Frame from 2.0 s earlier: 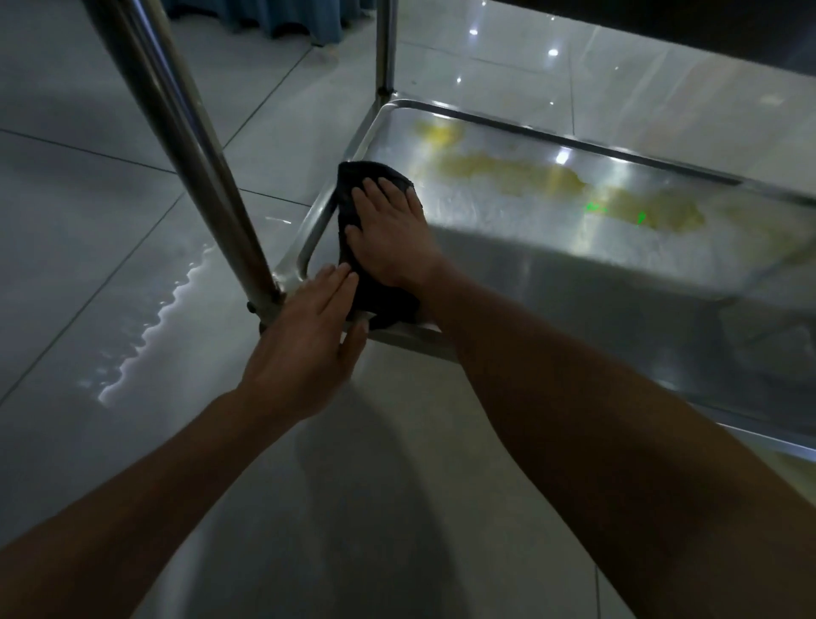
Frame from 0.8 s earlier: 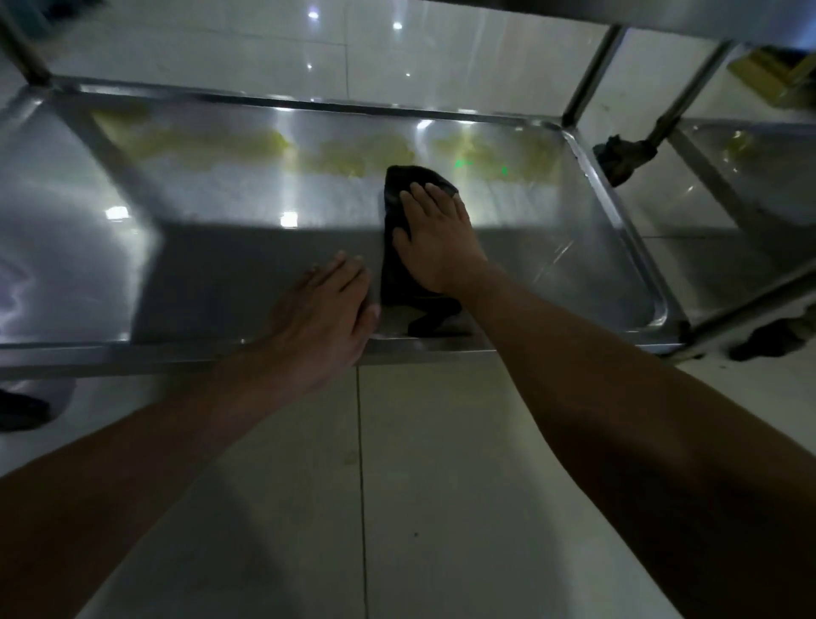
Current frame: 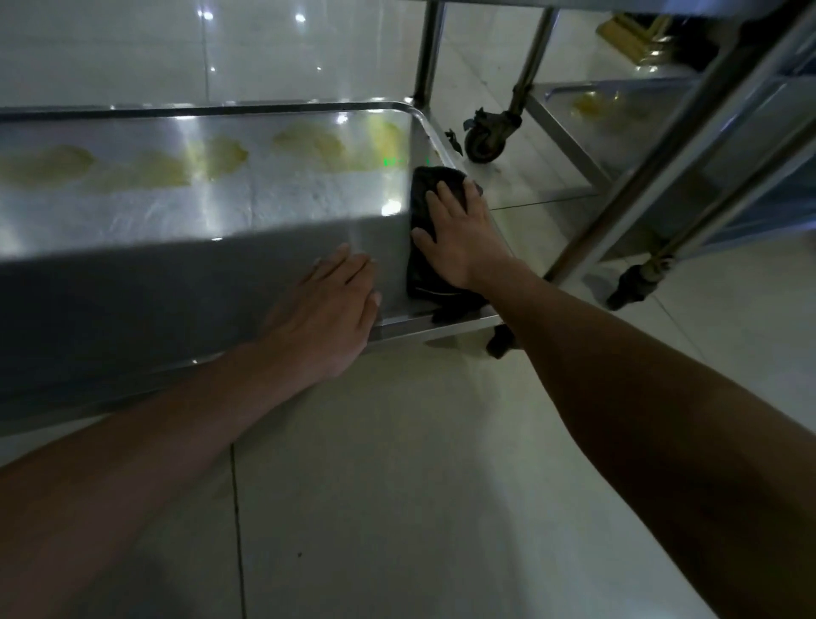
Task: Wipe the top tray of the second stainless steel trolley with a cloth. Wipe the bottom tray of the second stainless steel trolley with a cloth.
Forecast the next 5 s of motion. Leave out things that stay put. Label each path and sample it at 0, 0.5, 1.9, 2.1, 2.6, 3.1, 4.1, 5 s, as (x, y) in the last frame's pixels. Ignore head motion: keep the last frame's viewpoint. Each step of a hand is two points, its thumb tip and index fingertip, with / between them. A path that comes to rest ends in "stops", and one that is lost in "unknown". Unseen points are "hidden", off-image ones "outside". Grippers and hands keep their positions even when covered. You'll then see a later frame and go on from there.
black cleaning cloth: (444, 235) (461, 278) outside hidden hidden hidden hidden hidden
left hand: (374, 285)/(373, 252) (350, 316)/(359, 281) outside unknown
right hand: (417, 227)/(436, 190) (425, 266)/(446, 231) outside unknown

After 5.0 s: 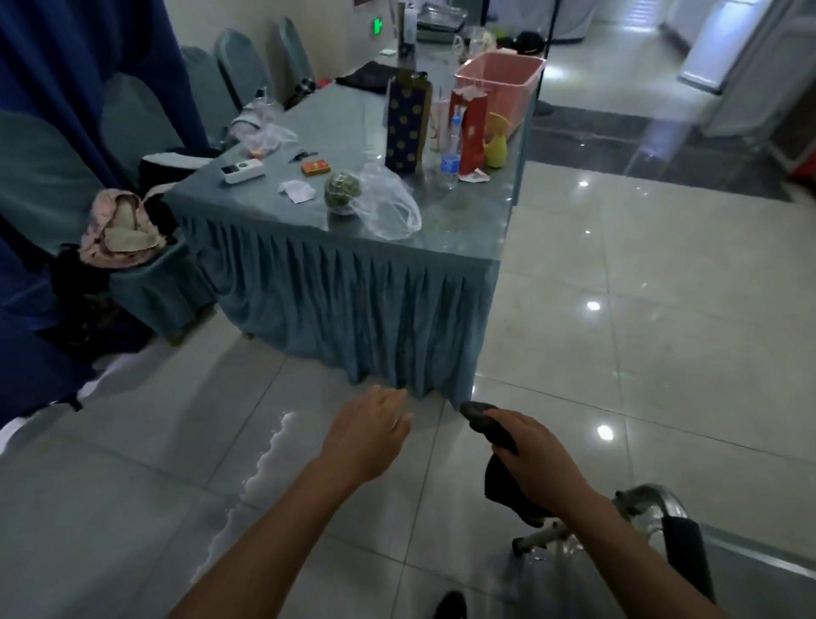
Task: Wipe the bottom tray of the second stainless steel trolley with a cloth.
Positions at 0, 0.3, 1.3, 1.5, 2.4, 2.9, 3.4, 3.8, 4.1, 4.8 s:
black cleaning cloth: (504, 459) (558, 391) (682, 310) (730, 317) outside outside outside (783, 471) (762, 484) (701, 579)
left hand: (408, 412)/(401, 384) (476, 336)/(466, 318) (645, 240)/(647, 235) (702, 245)/(706, 241) outside outside outside outside outside (751, 570)/(754, 593)
right hand: (500, 441)/(481, 421) (557, 378)/(541, 353) (691, 301)/(687, 286) (741, 309)/(734, 296) outside outside outside (788, 479)/(796, 501) (769, 491)/(772, 513) (705, 583)/(714, 604)

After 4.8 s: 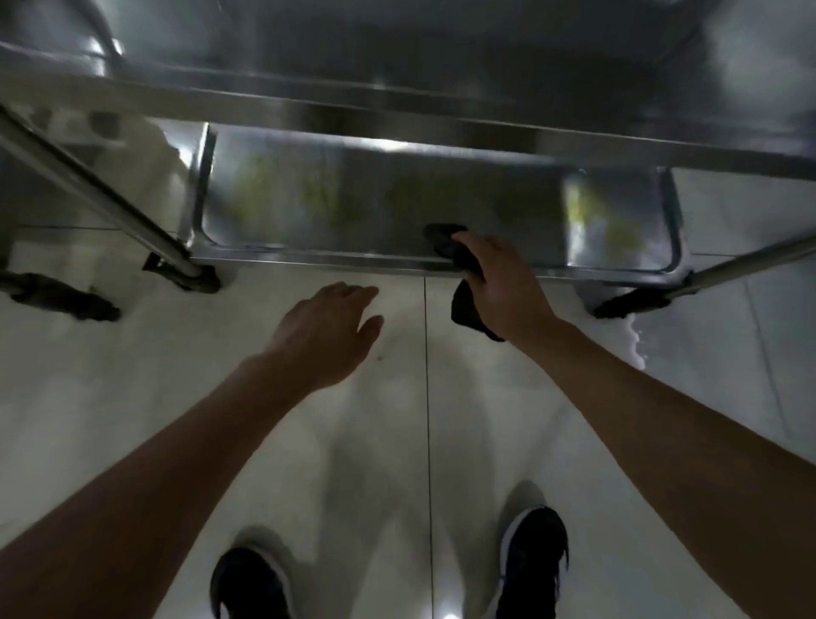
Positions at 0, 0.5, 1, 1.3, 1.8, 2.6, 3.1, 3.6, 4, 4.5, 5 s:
black cleaning cloth: (468, 281) (433, 241) (420, 226) (415, 203) (460, 202) (586, 201) (645, 209) (648, 232) (575, 232) (457, 224) (359, 216)
left hand: (381, 313)/(375, 278) (385, 256)/(389, 240) (373, 246)/(375, 226) (375, 243)/(372, 232) (420, 230)/(416, 202) (552, 235)/(546, 216) (594, 244)/(594, 223) (572, 246)/(573, 225) (515, 249)/(512, 229) (396, 264)/(397, 236) (293, 283)/(294, 250)
right hand: (469, 272)/(461, 241) (426, 230)/(429, 200) (403, 218)/(409, 189) (399, 190)/(404, 162) (448, 186)/(456, 159) (577, 187)/(591, 164) (644, 193)/(650, 177) (640, 223)/(650, 201) (564, 222)/(575, 196) (441, 220)/(449, 191) (338, 214)/(341, 181)

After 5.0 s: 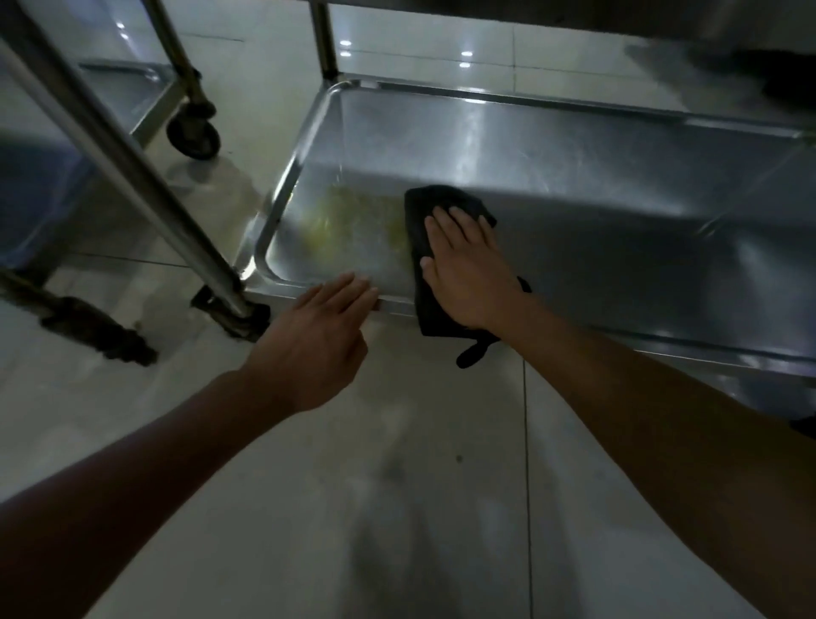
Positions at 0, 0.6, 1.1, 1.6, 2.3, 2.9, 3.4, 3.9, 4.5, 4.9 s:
black cleaning cloth: (453, 262) (326, 245) (305, 222) (330, 198) (496, 215) (663, 233) (795, 250) outside outside (708, 309)
left hand: (361, 335)/(368, 293) (258, 342)/(270, 275) (275, 323)/(266, 255) (298, 288)/(287, 242) (466, 280)/(453, 263) (629, 292)/(605, 259) (747, 306)/(720, 273) (785, 326)/(772, 289) (721, 354)/(698, 316) (602, 358)/(590, 320)
right hand: (428, 256)/(435, 218) (294, 242)/(304, 201) (275, 219)/(283, 180) (303, 190)/(314, 158) (478, 204)/(488, 172) (649, 220)/(659, 188) (782, 236)/(794, 210) outside outside (690, 299)/(700, 261)

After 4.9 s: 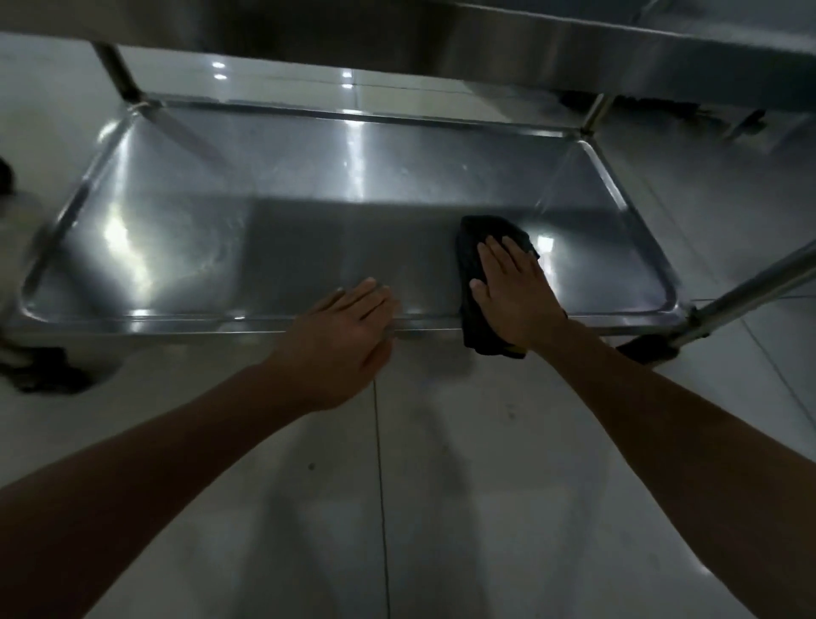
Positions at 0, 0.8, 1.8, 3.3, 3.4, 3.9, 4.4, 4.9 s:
black cleaning cloth: (495, 283) (285, 283) (92, 262) (376, 219) (406, 221) (526, 231) (612, 250) (608, 292)
left hand: (387, 341)/(387, 309) (156, 390)/(159, 339) (48, 366)/(19, 301) (324, 271)/(311, 237) (356, 272)/(344, 235) (464, 281)/(454, 253) (527, 284)/(516, 264) (512, 294)/(511, 263)
right hand: (476, 277)/(486, 244) (252, 280)/(262, 239) (50, 260)/(49, 216) (357, 210)/(363, 181) (389, 212)/(395, 185) (506, 225)/(517, 196) (599, 237)/(609, 217) (589, 278)/(599, 250)

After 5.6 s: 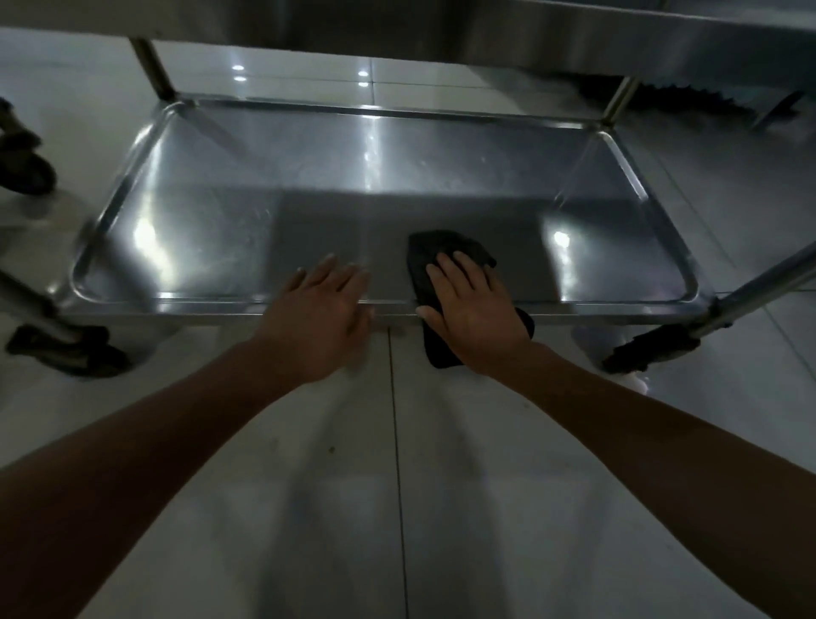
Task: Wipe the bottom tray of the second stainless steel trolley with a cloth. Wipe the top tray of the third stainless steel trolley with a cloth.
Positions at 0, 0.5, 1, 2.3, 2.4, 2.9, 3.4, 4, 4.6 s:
black cleaning cloth: (456, 296) (407, 311) (312, 310) hidden hidden hidden hidden hidden hidden
left hand: (366, 309)/(362, 275) (307, 369)/(304, 327) (4, 361)/(32, 278) unknown
right hand: (424, 303)/(442, 273) (404, 331)/(392, 295) (294, 320)/(287, 264) unknown

